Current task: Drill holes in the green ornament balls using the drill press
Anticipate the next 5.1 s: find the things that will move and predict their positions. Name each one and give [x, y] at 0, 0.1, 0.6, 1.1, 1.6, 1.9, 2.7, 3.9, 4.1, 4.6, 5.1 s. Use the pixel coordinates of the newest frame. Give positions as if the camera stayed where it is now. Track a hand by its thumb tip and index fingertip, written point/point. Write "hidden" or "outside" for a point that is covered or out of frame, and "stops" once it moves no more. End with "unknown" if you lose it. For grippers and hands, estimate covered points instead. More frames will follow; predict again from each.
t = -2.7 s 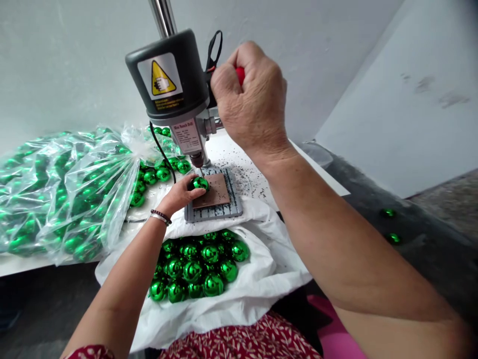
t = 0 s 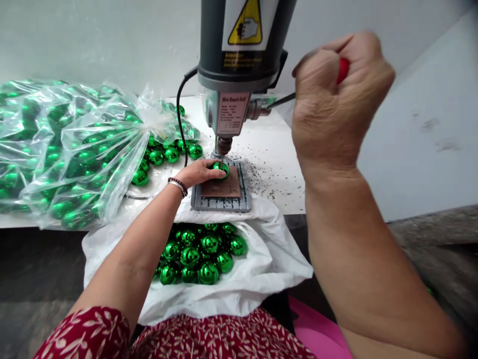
drill press lever with red knob: [329, 75] [332, 72] [324, 75] [317, 96] [305, 118] [292, 133] [326, 69] [324, 76] [321, 78] [316, 77] [318, 75]
shiny green ornament ball: [220, 170] [220, 169] [220, 174] [221, 175] [221, 175] [221, 174] [205, 202] hidden hidden hidden hidden
shiny green ornament ball: hidden hidden hidden hidden hidden hidden hidden [172, 179] [183, 178] [205, 172] [213, 171]
left hand: [225, 175]/[226, 169] [225, 174]/[225, 168] [226, 182]/[220, 164] [226, 183]/[221, 165] [226, 183]/[220, 164] [226, 183]/[220, 165] [210, 215]/[209, 194] [168, 175]/[177, 173] [179, 173]/[187, 175] [212, 175]/[205, 165] [218, 176]/[214, 166]
right hand: [314, 55]/[316, 73] [311, 54]/[316, 73] [304, 59]/[311, 73] [307, 85]/[289, 94] [295, 112]/[280, 106] [283, 134]/[273, 129] [312, 54]/[290, 61] [307, 61]/[290, 63] [304, 61]/[290, 67] [299, 58]/[293, 66] [302, 54]/[294, 66]

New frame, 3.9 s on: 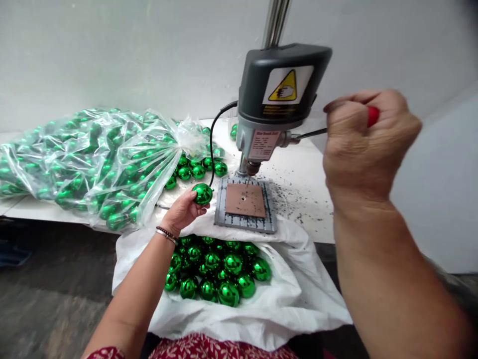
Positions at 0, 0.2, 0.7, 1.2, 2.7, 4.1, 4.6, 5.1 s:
drill press lever with red knob: [357, 120] [354, 121] [349, 120] [351, 119] [342, 151] [358, 111] [358, 114] [357, 117]
shiny green ornament ball: [202, 194] [212, 194] [231, 190] [238, 190] [246, 194] [231, 208] hidden hidden
left hand: [200, 191]/[205, 189] [210, 190]/[215, 191] [239, 194]/[231, 183] [244, 195]/[240, 184] [252, 203]/[247, 186] [234, 223]/[236, 201] [193, 178]/[193, 167] [208, 182]/[203, 171]
right hand: [339, 107]/[323, 107] [337, 108]/[323, 111] [332, 106]/[326, 111] [335, 104]/[327, 112] [330, 141]/[319, 141] [342, 100]/[323, 101] unknown

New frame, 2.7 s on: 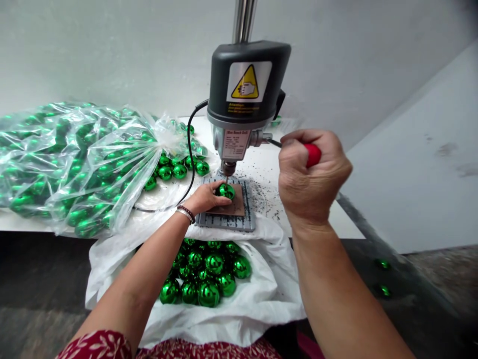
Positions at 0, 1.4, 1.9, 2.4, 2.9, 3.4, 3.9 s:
drill press lever with red knob: [302, 151] [317, 112] [316, 114] [316, 117] [315, 120] [313, 116] [310, 69]
shiny green ornament ball: [226, 192] [210, 208] hidden hidden hidden hidden hidden
shiny green ornament ball: hidden hidden [177, 171] [181, 175] [205, 191] [219, 188] [223, 190]
left hand: [231, 202]/[227, 185] [213, 223]/[215, 200] [173, 178]/[174, 167] [188, 182]/[184, 170] [208, 190]/[207, 189] [226, 192]/[220, 183] [227, 198]/[221, 183]
right hand: [292, 141]/[283, 141] [303, 100]/[287, 100] unknown

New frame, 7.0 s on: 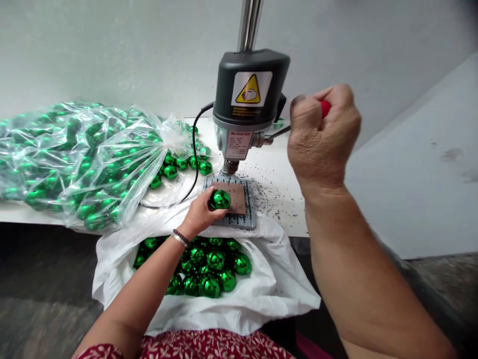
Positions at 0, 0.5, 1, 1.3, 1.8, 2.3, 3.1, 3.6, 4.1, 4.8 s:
drill press lever with red knob: [314, 114] [318, 116] [320, 120] [315, 122] [309, 122] [309, 86] [312, 75] [313, 75] [314, 83] [308, 140]
shiny green ornament ball: [220, 200] [204, 231] [202, 247] stops
shiny green ornament ball: hidden hidden [172, 168] [177, 172] [214, 190] [218, 190] [227, 190] stops
left hand: [225, 210]/[222, 195] [200, 223]/[198, 198] [177, 168]/[172, 167] [184, 170]/[181, 170] [221, 191]/[218, 188] [225, 193]/[221, 187] [234, 198]/[227, 183] [234, 197]/[227, 182] unknown
right hand: [303, 90]/[301, 111] [302, 102]/[298, 112] [299, 108]/[302, 109] [299, 106]/[300, 118] [296, 103]/[301, 116] [295, 70]/[302, 85] [307, 56]/[315, 72] [308, 60]/[318, 72] [302, 69]/[318, 81] [298, 132]/[301, 140]

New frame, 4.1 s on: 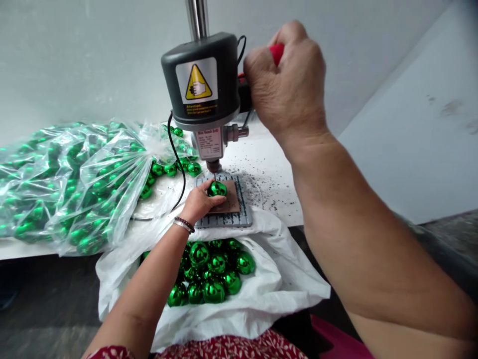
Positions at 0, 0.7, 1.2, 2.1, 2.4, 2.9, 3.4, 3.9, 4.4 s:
drill press lever with red knob: [270, 64] [274, 129] [270, 143] [274, 84] [278, 84] [279, 82] [280, 83] [275, 83] [271, 62]
shiny green ornament ball: [217, 191] [218, 192] [219, 192] [215, 197] [210, 208] hidden hidden hidden hidden
shiny green ornament ball: hidden [193, 170] [193, 170] [193, 170] [193, 170] [193, 170] [181, 171] [177, 195] [194, 194]
right hand: [255, 51]/[273, 61] [261, 122]/[267, 129] [260, 136]/[264, 140] [253, 70]/[264, 81] [257, 76]/[266, 84] [259, 69]/[267, 82] [258, 67]/[267, 81] [252, 59]/[265, 83] [250, 45]/[266, 61]

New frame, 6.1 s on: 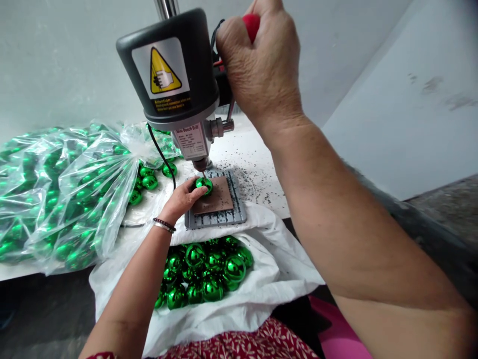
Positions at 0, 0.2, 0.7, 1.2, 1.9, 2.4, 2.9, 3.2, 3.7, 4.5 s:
drill press lever with red knob: [246, 40] [246, 40] [247, 41] [255, 59] [254, 134] [253, 153] [254, 133] [256, 84] [253, 86] [258, 95]
shiny green ornament ball: [203, 186] [203, 186] [209, 190] [207, 190] [207, 191] [206, 191] [205, 193] [200, 203] [208, 253] [208, 253]
shiny green ornament ball: [169, 170] [169, 170] [169, 170] [169, 170] [169, 170] [169, 170] [169, 170] [169, 170] [167, 173] [165, 196]
left hand: [206, 188]/[205, 181] [206, 189]/[205, 181] [214, 196]/[209, 180] [215, 198]/[210, 180] [215, 199]/[210, 180] [215, 199]/[211, 181] [215, 199]/[212, 184] [210, 214]/[210, 192] [169, 175]/[165, 170] [162, 197]/[166, 189]
right hand: [234, 11]/[245, 30] [234, 13]/[233, 33] [227, 21]/[233, 35] [233, 49]/[249, 57] [243, 128]/[243, 137] [240, 147]/[245, 151] [237, 126]/[244, 132] [236, 69]/[246, 79] [231, 73]/[248, 82] [236, 86]/[249, 90]

